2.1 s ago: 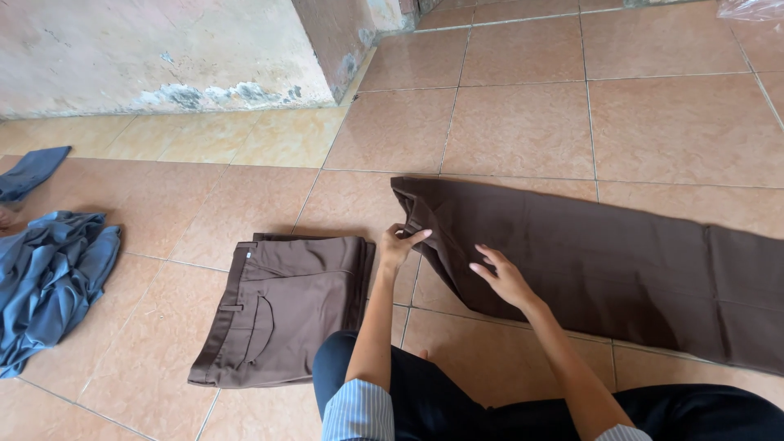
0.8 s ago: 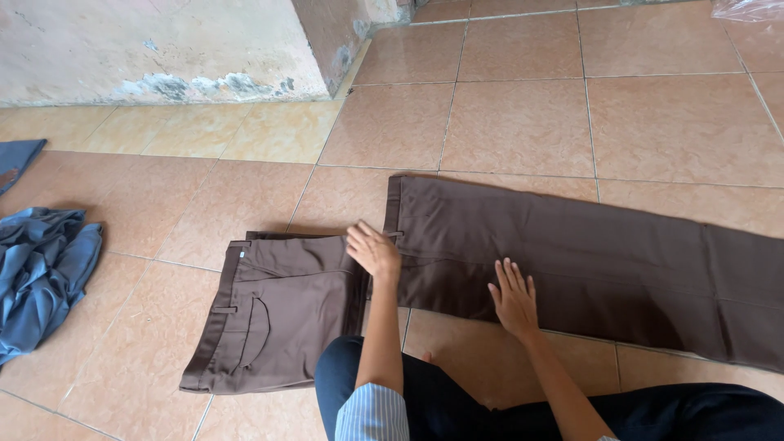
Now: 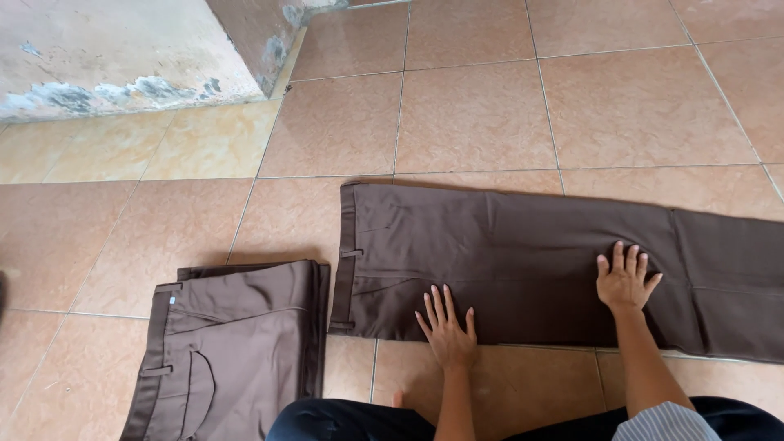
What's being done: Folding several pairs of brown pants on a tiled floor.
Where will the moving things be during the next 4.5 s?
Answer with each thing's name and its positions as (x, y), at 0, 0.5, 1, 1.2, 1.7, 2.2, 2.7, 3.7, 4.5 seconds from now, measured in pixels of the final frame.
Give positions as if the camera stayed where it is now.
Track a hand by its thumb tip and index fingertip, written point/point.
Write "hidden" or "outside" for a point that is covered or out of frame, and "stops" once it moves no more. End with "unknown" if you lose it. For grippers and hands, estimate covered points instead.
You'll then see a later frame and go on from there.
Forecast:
brown pants: (588, 272) (588, 272) (588, 272) (588, 272) (588, 272) (588, 272) (588, 272) (605, 275) (530, 278)
left hand: (470, 309)/(444, 288) (470, 307)/(444, 283) (471, 306)/(442, 283) (470, 308)/(441, 284) (459, 309)/(432, 285) (457, 311)/(431, 286) (456, 313)/(430, 287) (454, 310)/(428, 286) (553, 207)/(554, 214)
right hand: (601, 257)/(622, 243) (491, 228)/(489, 210) (540, 297)/(528, 265) (647, 292)/(648, 254) (655, 306)/(659, 273) outside (752, 278)/(768, 252) outside (622, 270)/(609, 261)

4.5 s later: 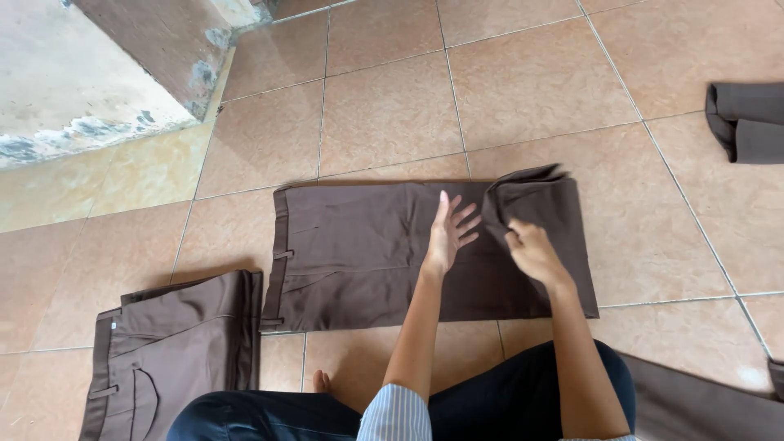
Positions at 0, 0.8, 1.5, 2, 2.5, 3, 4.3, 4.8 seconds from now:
brown pants: (447, 257) (432, 250) (428, 261) (431, 264) (459, 278) (437, 279) (435, 286) (435, 236)
left hand: (442, 192)/(458, 197) (420, 254)/(407, 238) (440, 291)/(420, 263) (427, 300)/(422, 275) (491, 271)/(494, 256) (424, 221)/(421, 212) (360, 277)/(350, 283) (359, 255)/(357, 246)
right hand: (510, 238)/(502, 232) (522, 248)/(544, 236) (532, 242)/(557, 231) (578, 236)/(586, 239) (586, 201)/(585, 187) (440, 259)/(430, 246) (482, 249)/(509, 235) (503, 212)/(501, 194)

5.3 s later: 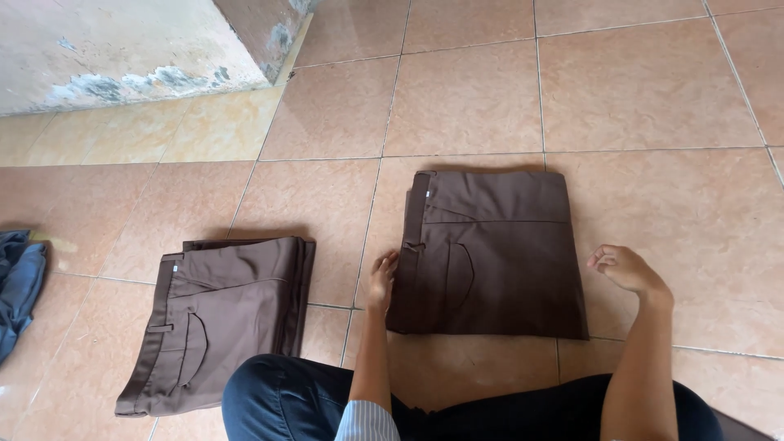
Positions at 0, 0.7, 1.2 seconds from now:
brown pants: (490, 255) (484, 285) (484, 285)
left hand: (386, 259)/(394, 251) (452, 268)/(432, 235) (452, 280)/(424, 258)
right hand: (604, 268)/(591, 267) (531, 246)/(545, 226) (516, 258)/(524, 238)

